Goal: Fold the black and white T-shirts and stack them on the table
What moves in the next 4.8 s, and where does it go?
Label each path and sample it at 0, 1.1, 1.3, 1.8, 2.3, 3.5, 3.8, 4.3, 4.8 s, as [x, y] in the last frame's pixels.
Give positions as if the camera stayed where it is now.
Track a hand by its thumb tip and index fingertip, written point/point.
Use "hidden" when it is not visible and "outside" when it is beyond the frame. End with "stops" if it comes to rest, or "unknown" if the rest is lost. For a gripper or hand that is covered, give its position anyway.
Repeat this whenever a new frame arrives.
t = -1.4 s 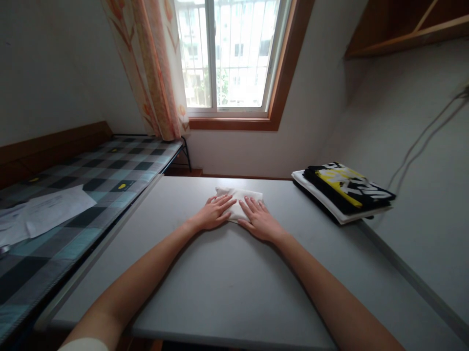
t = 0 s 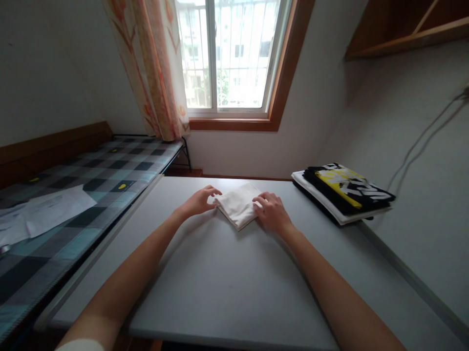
white T-shirt: [239, 206] [251, 202] [251, 202] [250, 202] [246, 204] [240, 203] stops
left hand: [219, 204]/[224, 198] [228, 216]/[229, 213] [225, 215]/[229, 214] [225, 217]/[224, 217] [229, 204]/[233, 198] [235, 220]/[241, 209] [229, 205]/[230, 210] [232, 215]/[234, 198] [231, 213]/[232, 201]
right hand: [254, 207]/[253, 205] [235, 218]/[236, 221] [236, 220]/[236, 223] [238, 217]/[239, 220] [237, 215]/[234, 208] [260, 206]/[254, 203] [262, 206]/[257, 208] [245, 215]/[243, 200] [252, 218]/[249, 208]

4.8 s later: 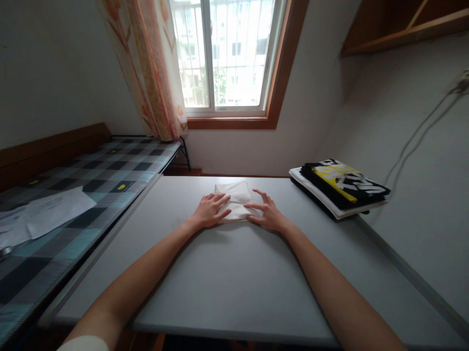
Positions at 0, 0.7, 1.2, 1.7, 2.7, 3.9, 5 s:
white T-shirt: [234, 201] [234, 201] [237, 201] [242, 205] hidden [345, 175] [345, 175]
left hand: [229, 210]/[230, 199] [238, 219]/[241, 217] [239, 213]/[240, 213] [212, 187]/[214, 196] [218, 193]/[219, 202] [230, 212]/[227, 198] unknown
right hand: [250, 215]/[247, 205] [256, 200]/[256, 200] [255, 190]/[250, 206] [259, 200]/[256, 189] unknown

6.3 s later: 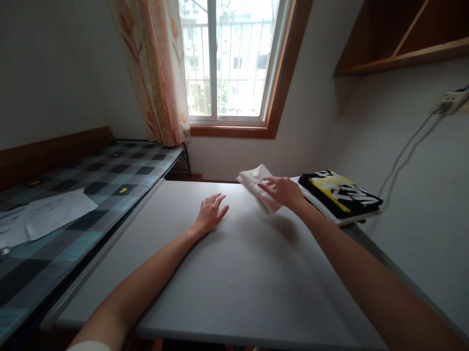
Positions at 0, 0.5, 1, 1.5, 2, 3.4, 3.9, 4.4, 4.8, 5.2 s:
white T-shirt: [259, 187] [238, 203] [246, 209] [245, 211] [242, 210] [246, 209] [243, 202] [243, 207] [247, 208] [245, 193]
left hand: [227, 207]/[226, 197] [224, 204]/[227, 200] [239, 226]/[241, 214] [241, 226]/[239, 226] [194, 183]/[192, 186] [222, 204]/[222, 208] [191, 185]/[187, 182] [208, 189]/[207, 183] [220, 208]/[231, 201] [189, 176]/[194, 172]
right hand: [263, 182]/[266, 179] [236, 206]/[236, 209] [281, 194]/[282, 189] [248, 217]/[245, 210] [252, 219]/[262, 220] [278, 189]/[279, 193] [299, 190]/[301, 188] [270, 199]/[278, 182] [273, 205]/[279, 182] [297, 199]/[316, 175]

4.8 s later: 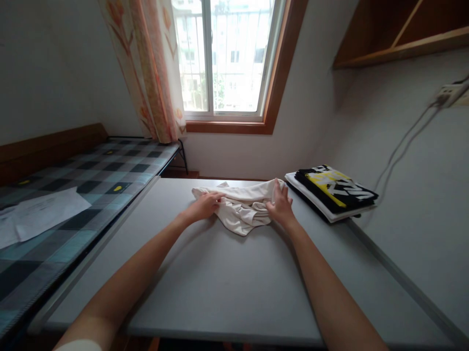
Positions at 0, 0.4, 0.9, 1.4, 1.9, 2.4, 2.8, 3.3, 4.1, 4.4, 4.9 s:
white T-shirt: [242, 205] [239, 190] [237, 213] [236, 216] [194, 184] [159, 202] [146, 205] stops
black T-shirt with yellow and white print: [335, 186] [335, 186] [335, 186] [335, 186] [335, 186] [335, 186] [334, 184] [285, 170] [242, 200] [254, 209] [254, 211]
left hand: [215, 205]/[227, 198] [183, 173]/[188, 169] [171, 175]/[175, 172] [229, 221]/[234, 193] [201, 185]/[201, 168] [201, 198]/[200, 190] [175, 186]/[175, 189] [199, 182]/[200, 182] [220, 197]/[223, 191] [234, 223]/[237, 215] [225, 217]/[227, 219]
right hand: [269, 202]/[275, 178] [292, 195]/[312, 170] [271, 196]/[274, 190] [252, 195]/[252, 199] [263, 190]/[264, 192] [303, 186]/[306, 180] [323, 191]/[328, 189] [292, 180]/[295, 178] [266, 188]/[261, 193] [287, 195]/[287, 187] [265, 212]/[262, 207]

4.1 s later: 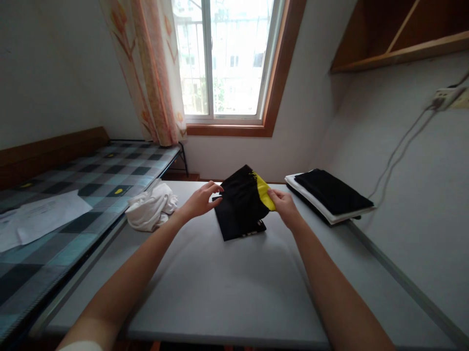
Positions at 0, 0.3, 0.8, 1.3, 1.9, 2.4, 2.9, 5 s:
black T-shirt with yellow and white print: [243, 202] [255, 211] [255, 213] [241, 232] [247, 234] [250, 223] [249, 211] [254, 209]
left hand: [221, 199]/[223, 194] [234, 225]/[237, 217] [226, 220]/[227, 221] [194, 186]/[194, 188] [235, 225]/[242, 215] [227, 214]/[230, 213] [188, 174]/[192, 178] [198, 180]/[197, 175]
right hand: [266, 190]/[261, 195] [287, 197]/[287, 189] [265, 214]/[262, 209] [243, 227]/[249, 227] [256, 199]/[256, 204] [282, 190]/[281, 193] [302, 187]/[302, 192] [279, 190]/[270, 189]

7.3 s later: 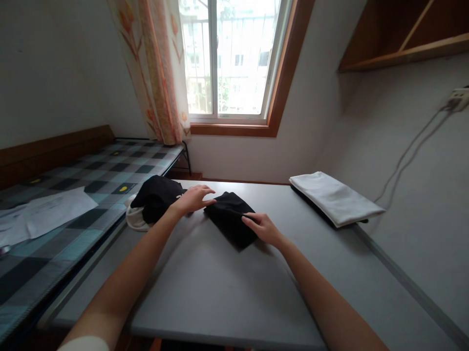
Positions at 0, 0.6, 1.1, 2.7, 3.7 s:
plain black T-shirt: [234, 218] [251, 219] [251, 218] [247, 211] [237, 245]
left hand: [215, 199]/[216, 193] [236, 231]/[241, 219] [234, 220]/[246, 217] unknown
right hand: [242, 218]/[240, 225] [273, 205]/[270, 197] [261, 214]/[257, 217] [331, 196]/[329, 197] [256, 206]/[247, 203]

